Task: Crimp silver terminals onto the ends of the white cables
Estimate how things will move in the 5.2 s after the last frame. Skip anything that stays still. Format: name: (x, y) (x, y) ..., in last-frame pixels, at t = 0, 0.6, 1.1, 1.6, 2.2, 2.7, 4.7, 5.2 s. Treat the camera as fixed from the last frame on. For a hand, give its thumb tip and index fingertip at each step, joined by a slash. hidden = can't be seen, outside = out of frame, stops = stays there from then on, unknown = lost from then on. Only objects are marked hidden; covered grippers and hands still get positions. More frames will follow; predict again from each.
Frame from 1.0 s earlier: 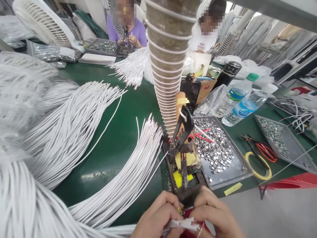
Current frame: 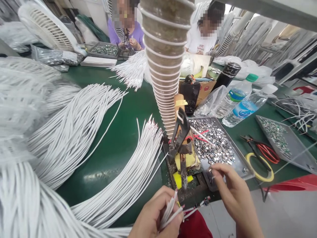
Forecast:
bunch of white cables: (170, 213) (170, 211) (168, 202) (168, 201) (171, 209) (170, 204) (179, 228) (174, 222)
silver terminal: (211, 172) (188, 208) (189, 197) (188, 198) (191, 207) (190, 201) hidden hidden
thin solder wire: (290, 161) (282, 175) (278, 179) (277, 177) (276, 175) (281, 175) (296, 160) (291, 154)
left hand: (181, 207)/(176, 223) (184, 214)/(181, 218) (185, 199)/(179, 205) (182, 201)/(178, 205) (181, 215)/(180, 215) (178, 206)/(179, 213) unknown
right hand: (213, 170)/(209, 170) (193, 210)/(190, 210) (198, 201)/(195, 205) (193, 200)/(192, 207) (198, 206)/(197, 204) (195, 201)/(193, 205) (193, 230)/(190, 227) (212, 154)/(211, 156)

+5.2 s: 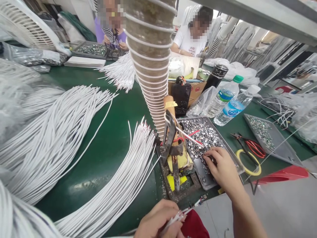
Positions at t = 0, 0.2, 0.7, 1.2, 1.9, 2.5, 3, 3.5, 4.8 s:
bunch of white cables: (168, 226) (166, 224) (161, 220) (158, 215) (156, 211) (171, 224) (165, 219) (158, 212) hidden
silver terminal: hidden (204, 160) (184, 209) (185, 204) (182, 199) (186, 206) (190, 211) (183, 199) hidden
thin solder wire: (275, 149) (269, 149) (267, 170) (263, 172) (261, 173) (263, 169) (265, 167) (268, 168) (280, 153)
right hand: (205, 153)/(205, 155) (207, 157)/(206, 160) (192, 207)/(188, 210) (194, 205)/(191, 209) (188, 199)/(187, 207) (185, 218)/(182, 215) (196, 208)/(192, 204) (191, 199)/(189, 206) (204, 172)/(201, 173)

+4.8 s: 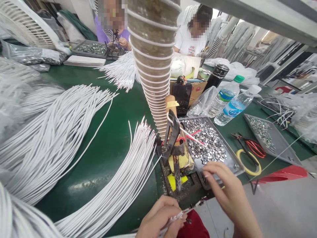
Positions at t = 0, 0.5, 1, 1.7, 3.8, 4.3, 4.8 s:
bunch of white cables: hidden hidden (166, 224) (162, 220) (173, 226) (170, 225) (166, 223)
silver terminal: hidden (205, 162) (208, 163) (186, 204) hidden hidden hidden
thin solder wire: (281, 153) (275, 149) (276, 161) (269, 170) (269, 166) (277, 154) (271, 152)
right hand: (205, 172)/(202, 173) (207, 161)/(206, 163) (208, 162)/(207, 164) (191, 204)/(188, 205) (192, 222)/(192, 222) (205, 170)/(202, 169) (206, 170)/(203, 170)

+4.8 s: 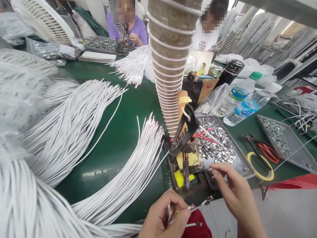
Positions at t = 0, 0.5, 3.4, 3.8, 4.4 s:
silver terminal: (211, 171) (191, 204) hidden hidden hidden
silver terminal: hidden hidden (213, 166) (191, 204) (191, 203)
thin solder wire: (290, 156) (284, 173) (292, 161) (284, 173) (281, 176)
right hand: (213, 170)/(210, 169) (197, 203)/(193, 204) (215, 167)/(213, 165) (196, 202)/(193, 204) (196, 203)/(194, 206)

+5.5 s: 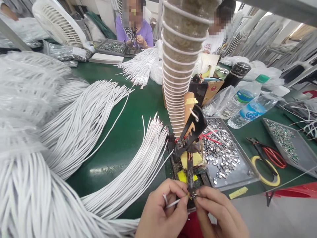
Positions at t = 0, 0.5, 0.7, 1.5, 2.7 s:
bunch of white cables: (170, 204) (181, 218) (183, 217) (189, 225) (173, 213)
thin solder wire: (293, 178) (293, 177) (295, 177) (302, 172) (292, 173)
left hand: (192, 200)/(185, 204) (190, 219)/(194, 223) (189, 218)/(196, 225) unknown
right hand: (198, 200)/(196, 203) (195, 214)/(192, 212) (194, 213)/(193, 215) (209, 219)/(201, 216) (201, 204)/(197, 204)

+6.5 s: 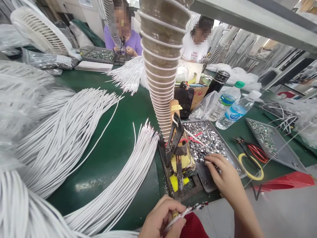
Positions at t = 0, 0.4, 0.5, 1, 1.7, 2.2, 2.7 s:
bunch of white cables: hidden (174, 219) (173, 219) (165, 214) (163, 212) (163, 213) (170, 222)
silver terminal: hidden (202, 169) (204, 172) (186, 203) (188, 199) (186, 199) hidden
thin solder wire: (280, 149) (270, 148) (271, 160) (265, 167) (265, 173) (267, 169) (264, 169)
right hand: (208, 162)/(204, 161) (207, 170)/(207, 172) (209, 173)/(206, 172) (193, 206)/(191, 209) (196, 201)/(192, 206) (190, 201)/(188, 209) (189, 215)/(189, 213)

